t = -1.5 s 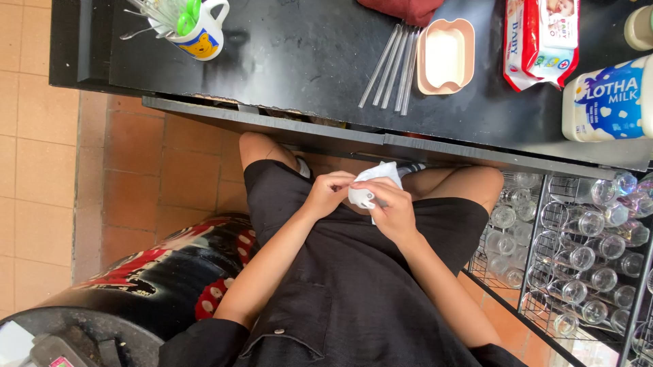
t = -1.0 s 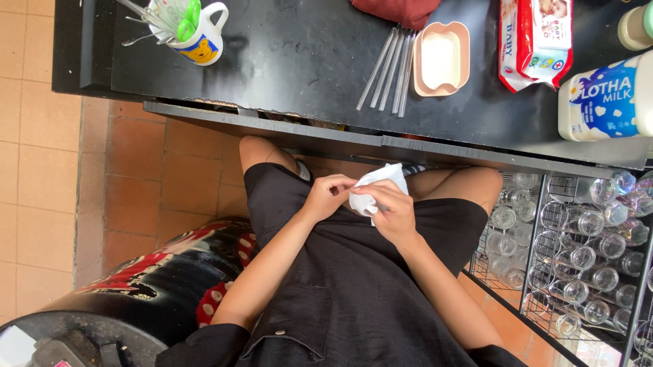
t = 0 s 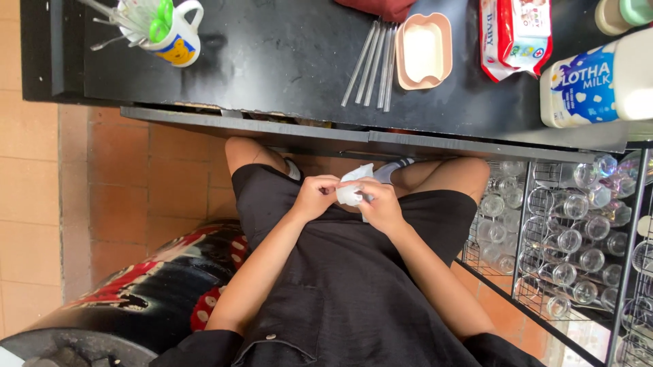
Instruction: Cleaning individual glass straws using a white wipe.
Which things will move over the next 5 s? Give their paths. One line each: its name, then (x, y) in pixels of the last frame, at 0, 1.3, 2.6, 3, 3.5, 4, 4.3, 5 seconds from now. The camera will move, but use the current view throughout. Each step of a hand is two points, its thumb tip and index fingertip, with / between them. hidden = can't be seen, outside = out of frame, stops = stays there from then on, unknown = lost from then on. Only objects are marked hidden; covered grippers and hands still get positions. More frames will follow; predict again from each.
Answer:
white wipe: (353, 186) (382, 179) (336, 188) (339, 194) (365, 183) (388, 170) (363, 185) (373, 174)
clear glass straw: hidden (350, 57) (371, 75) stops
left hand: (344, 193)/(345, 186) (347, 98)/(344, 80) (122, 43)/(106, 29) (29, 24)/(15, 15) (303, 172)/(304, 175) (364, 196)/(369, 192) (355, 196)/(364, 192) (363, 195)/(371, 194)
right hand: (352, 197)/(344, 186) (390, 168)/(380, 159) (341, 176)/(324, 167) (346, 179)/(327, 172) (363, 175)/(356, 156) (378, 183)/(377, 162) (364, 186)/(377, 161) (376, 180)/(387, 155)

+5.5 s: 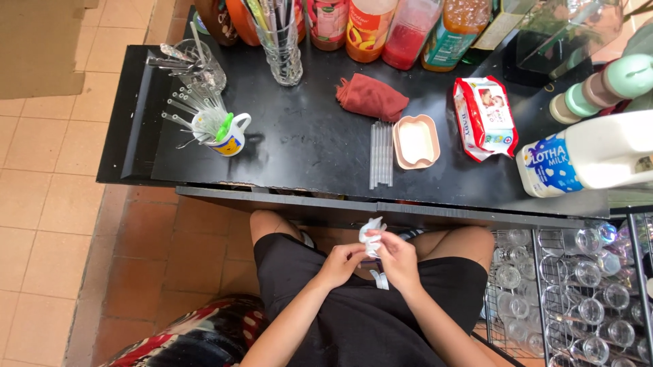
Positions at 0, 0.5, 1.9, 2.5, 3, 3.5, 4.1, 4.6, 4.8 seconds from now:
left hand: (365, 253)/(370, 251) (362, 253)/(368, 249) (358, 253)/(364, 247) (357, 256)/(359, 251) (363, 255)/(365, 249) (360, 255)/(363, 252) (358, 256)/(354, 255) (362, 257)/(361, 253) (358, 256)/(358, 251)
right hand: (376, 244)/(369, 233) (370, 250)/(364, 240) (366, 245)/(360, 237) (363, 251)/(362, 246) (378, 241)/(374, 231) (373, 243)/(369, 231) (365, 254)/(364, 247) (375, 242)/(370, 231) (362, 254)/(361, 248)

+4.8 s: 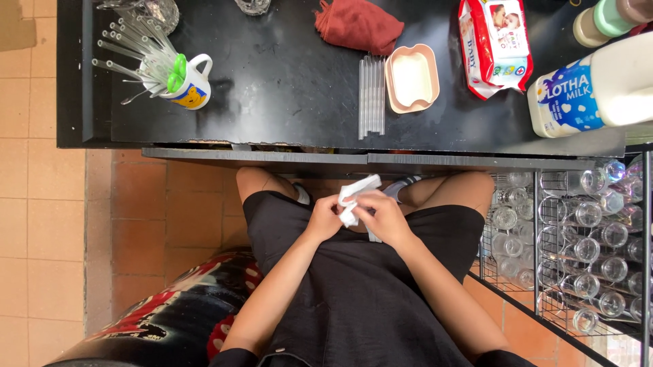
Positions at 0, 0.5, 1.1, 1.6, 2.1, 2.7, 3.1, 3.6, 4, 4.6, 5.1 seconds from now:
white wipe: (354, 196) (368, 180) (372, 185) (352, 200) (362, 190) (362, 198) (364, 189) (370, 187) (356, 197) (365, 186) (386, 177)
right hand: (355, 209)/(354, 202) (371, 191)/(362, 180) (372, 195)/(369, 183) (353, 212)/(345, 200) (360, 203)/(353, 192) (362, 216)/(356, 203) (369, 199)/(362, 190) (370, 202)/(366, 189) (360, 209)/(350, 197) (367, 203)/(360, 192) (385, 189)/(380, 179)

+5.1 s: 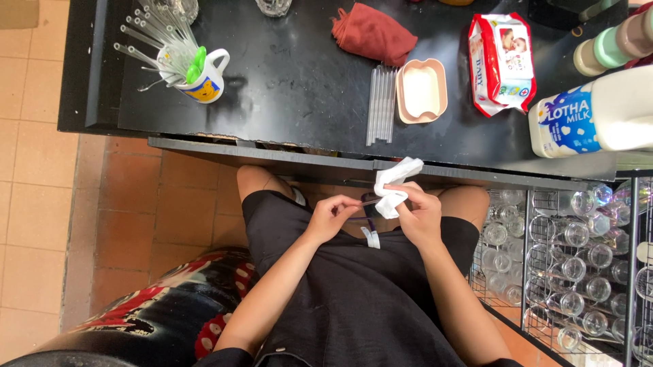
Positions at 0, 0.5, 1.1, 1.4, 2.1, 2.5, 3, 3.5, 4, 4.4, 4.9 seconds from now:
white wipe: (393, 185) (367, 206) (362, 200) (380, 195) (377, 191) (373, 191) (387, 191) (363, 198) (374, 184) (375, 190) (357, 201)
left hand: (356, 208)/(359, 203) (357, 215)/(355, 212) (358, 215)/(357, 210) (361, 216)/(360, 211) (359, 213)/(357, 209) (357, 213)/(361, 207) (359, 216)/(357, 211) (354, 212)/(351, 211) (356, 211)/(360, 206) (356, 212)/(355, 208) (350, 212)/(347, 210)
right hand: (391, 196)/(387, 186) (371, 215)/(362, 202) (364, 212)/(359, 206) (381, 204)/(376, 192) (378, 200)/(374, 190) (376, 204)/(367, 192) (387, 200)/(384, 191) (365, 210)/(365, 205) (375, 196)/(369, 185) (375, 202)/(373, 187) (359, 211)/(360, 202)

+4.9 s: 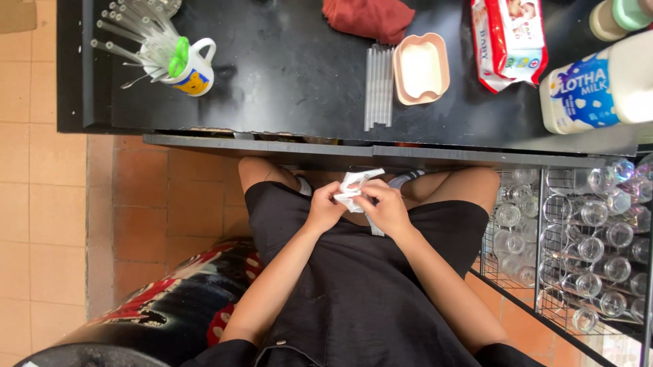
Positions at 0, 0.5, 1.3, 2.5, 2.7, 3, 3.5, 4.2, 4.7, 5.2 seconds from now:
white wipe: (354, 188) (372, 171) (379, 171) (363, 187) (379, 178) (358, 187) (383, 179) (382, 177) (350, 189) (366, 167)
left hand: (350, 199)/(346, 197) (354, 200)/(357, 194) (357, 203)/(351, 199) (355, 202)/(358, 194) (356, 203)/(358, 196) (354, 202)/(352, 199) (354, 197)/(360, 194) (353, 203)/(355, 198) (352, 202)/(351, 194) (356, 201)/(359, 194)
right hand: (357, 198)/(357, 189) (372, 181)/(365, 172) (375, 184)/(370, 175) (365, 199)/(359, 186) (378, 191)/(375, 183) (359, 197)/(353, 187) (381, 189)/(378, 180) (382, 188)/(378, 177) (354, 202)/(355, 198) (366, 184)/(359, 175)

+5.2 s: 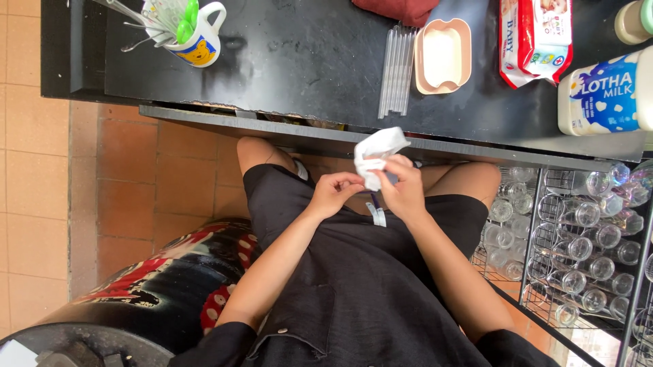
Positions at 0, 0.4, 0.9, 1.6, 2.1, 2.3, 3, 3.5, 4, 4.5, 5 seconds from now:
white wipe: (375, 155) (374, 169) (373, 166) (377, 159) (394, 157) (393, 157) (396, 166) (381, 176) (370, 175) (439, 169) (404, 190)
clear glass straw: hidden hidden hidden hidden (377, 175) (377, 176) (379, 182) (376, 173) (372, 163) (368, 154) (362, 63)
left hand: (360, 189)/(363, 183) (360, 188)/(361, 182) (360, 189)/(356, 185) (356, 183)/(363, 180) (361, 187)/(363, 182) (363, 189)/(362, 183) (362, 189)/(368, 185) (364, 190)/(367, 186) (361, 192)/(361, 189) (351, 180)/(354, 174) (356, 102)/(355, 92)
right hand: (374, 172)/(368, 163) (377, 179)/(373, 170) (371, 183)/(366, 174) (376, 171)/(373, 160) (393, 163)/(392, 153) (391, 168)/(390, 157) (392, 174)/(391, 165) (384, 187)/(379, 179) (369, 189)/(367, 186) (440, 169)/(441, 158) (407, 194)/(397, 185)

